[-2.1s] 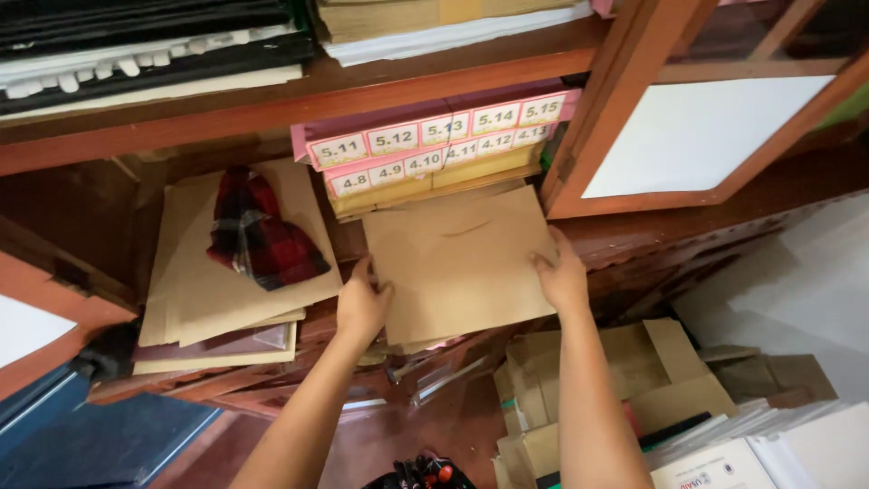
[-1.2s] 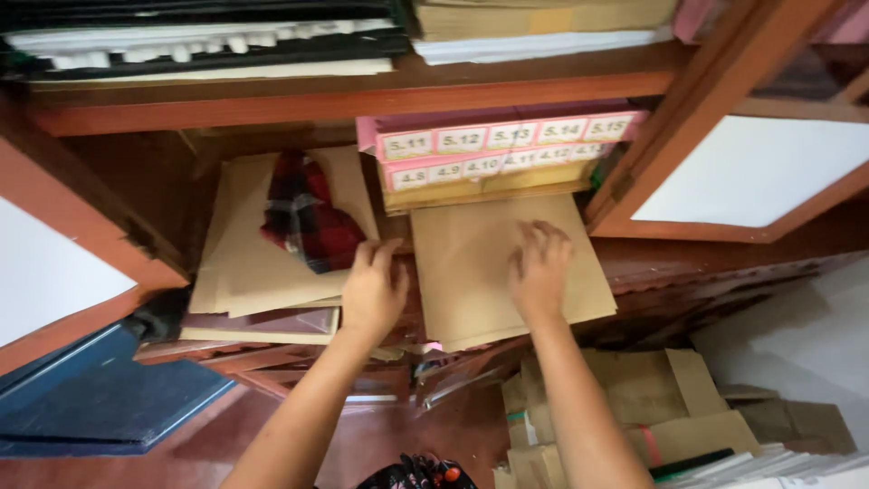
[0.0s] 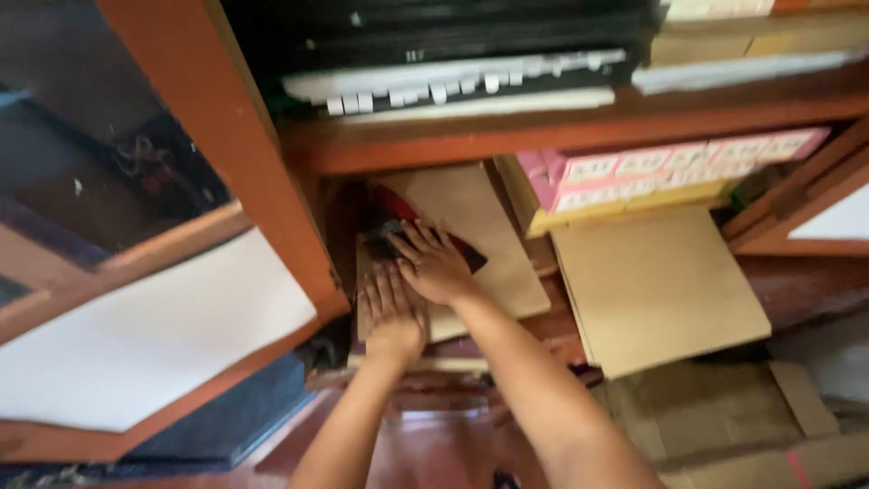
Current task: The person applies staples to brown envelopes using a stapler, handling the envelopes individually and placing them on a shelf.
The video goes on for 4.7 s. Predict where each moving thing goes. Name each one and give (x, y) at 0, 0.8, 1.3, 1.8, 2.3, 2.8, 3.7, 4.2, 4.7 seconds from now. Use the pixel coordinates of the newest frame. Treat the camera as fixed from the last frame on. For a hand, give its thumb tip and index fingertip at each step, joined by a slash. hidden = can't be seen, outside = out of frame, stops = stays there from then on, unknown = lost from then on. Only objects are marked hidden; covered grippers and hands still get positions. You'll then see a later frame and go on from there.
red and black plaid cloth: (414, 234) (468, 239) (535, 290) (596, 283) (608, 255) (622, 221) (510, 220) (433, 286) (498, 259)
brown envelope: (451, 251) (451, 251) (451, 251) (471, 255) (535, 262) (476, 274) (455, 278) (482, 279) (478, 310)
left hand: (423, 306)/(392, 271) (425, 305)/(397, 270) (482, 340)/(458, 302) (508, 326)/(497, 314) (421, 270)/(448, 271) (405, 305)/(407, 312) (401, 307)/(390, 303) (406, 317)/(398, 310) (419, 349)/(413, 342)
right hand: (398, 263)/(392, 240) (461, 279)/(469, 252) (577, 289)/(563, 289) (633, 270)/(617, 273) (646, 276)/(618, 277) (631, 269)/(616, 266) (471, 234)/(482, 211) (426, 330)/(407, 300) (493, 256)/(487, 247)

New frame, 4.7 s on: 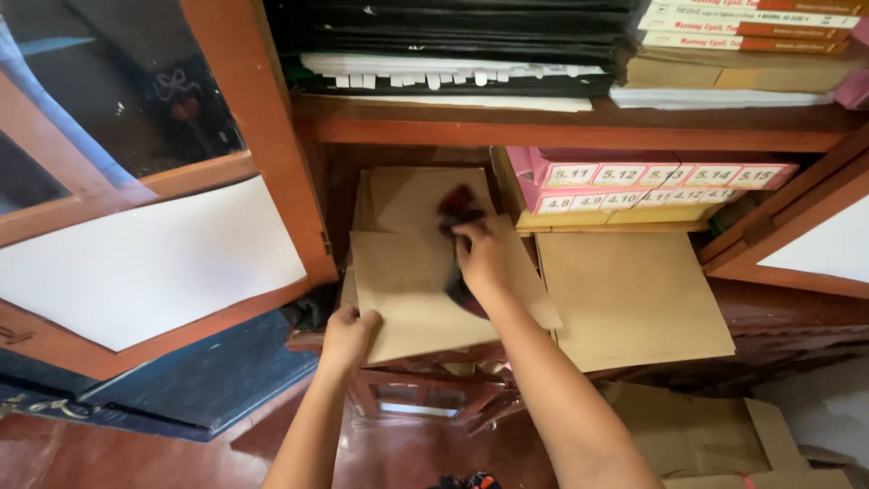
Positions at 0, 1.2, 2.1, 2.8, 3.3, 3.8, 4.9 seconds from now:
red and black plaid cloth: (462, 244) (438, 224) (438, 224) (438, 224) (438, 224) (427, 219) (438, 191)
brown envelope: (437, 289) (614, 330) (632, 295) (640, 297) stops
left hand: (375, 317)/(373, 312) (519, 327)/(520, 330) (563, 303)/(547, 310) (520, 286)/(506, 278) (415, 270)/(389, 248) (411, 283)/(383, 249) (421, 299)/(379, 256)
right hand: (457, 241)/(452, 232) (689, 323)/(695, 287) (690, 293)/(699, 272) (641, 285)/(658, 263) (474, 251)/(471, 224) (412, 267)/(407, 238) (416, 222)/(424, 200)

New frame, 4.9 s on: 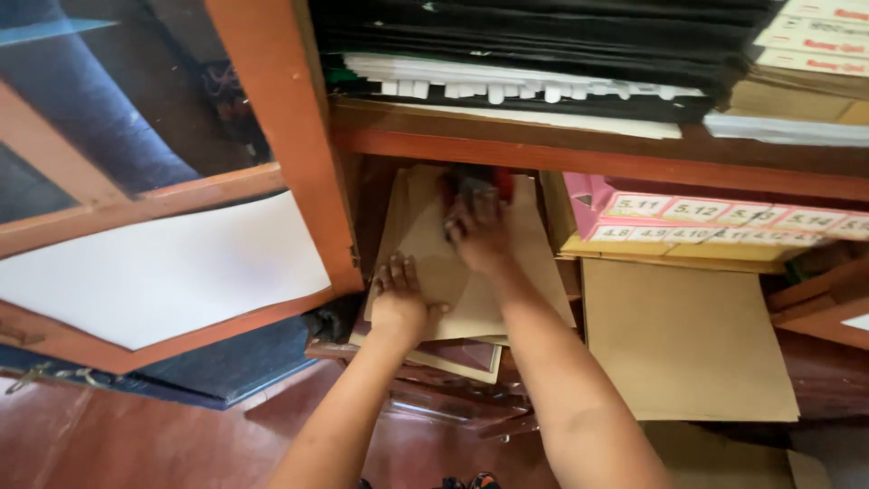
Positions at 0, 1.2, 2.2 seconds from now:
red and black plaid cloth: (475, 194) (553, 272) (486, 286)
brown envelope: (478, 258) (476, 255) (494, 278)
left hand: (445, 309)/(406, 259) (472, 333)/(471, 297) (436, 306)/(435, 304)
right hand: (449, 226)/(459, 202) (592, 318)/(577, 318) (463, 337)/(453, 309)

